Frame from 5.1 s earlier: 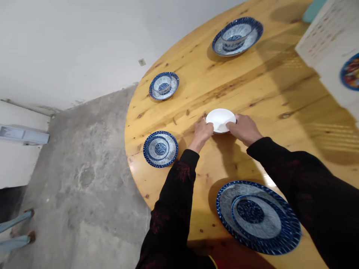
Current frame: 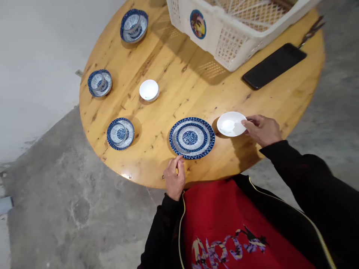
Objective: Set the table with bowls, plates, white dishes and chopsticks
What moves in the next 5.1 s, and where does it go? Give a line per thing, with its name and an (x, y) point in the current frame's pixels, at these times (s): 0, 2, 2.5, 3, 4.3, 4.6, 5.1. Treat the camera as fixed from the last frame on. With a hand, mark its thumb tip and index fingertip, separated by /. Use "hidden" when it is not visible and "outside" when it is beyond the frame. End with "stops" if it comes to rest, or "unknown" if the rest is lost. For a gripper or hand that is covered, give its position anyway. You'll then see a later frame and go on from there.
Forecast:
white dish with green motif: (149, 90) (149, 90) (149, 90) (149, 90) (149, 90) (151, 93) (144, 100)
left hand: (179, 162)/(183, 157) (180, 212)/(184, 204) (137, 215)/(142, 206) (135, 207)/(141, 200) (137, 95)/(140, 95) (142, 94)/(146, 92) (136, 103)/(141, 95)

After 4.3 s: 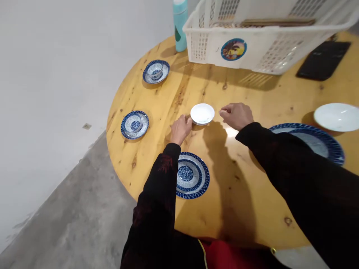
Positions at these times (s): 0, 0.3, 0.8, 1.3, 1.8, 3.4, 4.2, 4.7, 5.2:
white dish with green motif: (203, 113) (203, 112) (225, 115) (238, 177) (232, 174) (230, 176) stops
left hand: (189, 119)/(189, 119) (194, 116)/(194, 114) (209, 123)/(208, 114) (230, 188)/(231, 183) (226, 183)/(227, 186) (130, 228)/(136, 224) (128, 192)/(133, 191) (133, 173)/(138, 173) (131, 162)/(135, 162)
right hand: (222, 113)/(219, 114) (215, 115)/(214, 115) (236, 121)/(238, 119) (249, 179)/(251, 178) (244, 177)/(246, 176) (164, 229)/(168, 222) unknown

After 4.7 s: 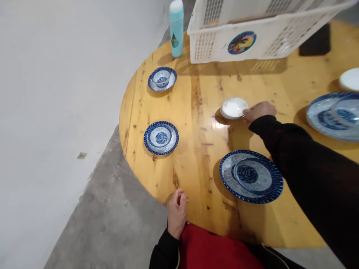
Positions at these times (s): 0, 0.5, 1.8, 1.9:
left hand: (183, 195)/(185, 193) (171, 182)/(175, 180) (183, 161)/(181, 165) (182, 160)/(181, 164)

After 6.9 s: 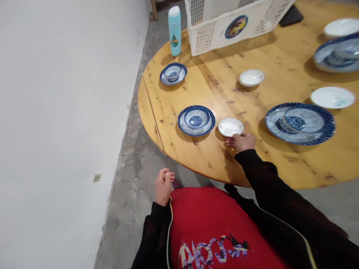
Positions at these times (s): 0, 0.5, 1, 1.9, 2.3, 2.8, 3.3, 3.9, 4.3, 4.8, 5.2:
small white floral dish: (251, 78) (251, 78) (251, 78) (251, 78) (251, 78) (251, 78) (251, 78) (251, 78) (215, 83) (175, 88) (173, 90)
right hand: (230, 136)/(232, 135) (223, 151)/(228, 150) (169, 170)/(171, 167) (142, 137)/(143, 140) (149, 123)/(148, 127) (158, 116)/(158, 119) (166, 92)/(169, 99) unknown

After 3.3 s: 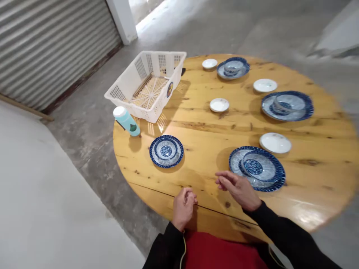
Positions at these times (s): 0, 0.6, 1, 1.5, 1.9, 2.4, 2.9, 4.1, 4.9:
small white floral dish: (219, 105) (219, 105) (212, 125) (200, 160) (199, 163) stops
left hand: (194, 192)/(194, 193) (188, 188)/(191, 191) (191, 188)/(193, 189) (196, 172)/(196, 175) (194, 170)/(195, 176) (194, 169)/(195, 175) (194, 169)/(195, 175) (191, 192)/(190, 199) (205, 215)/(207, 216)

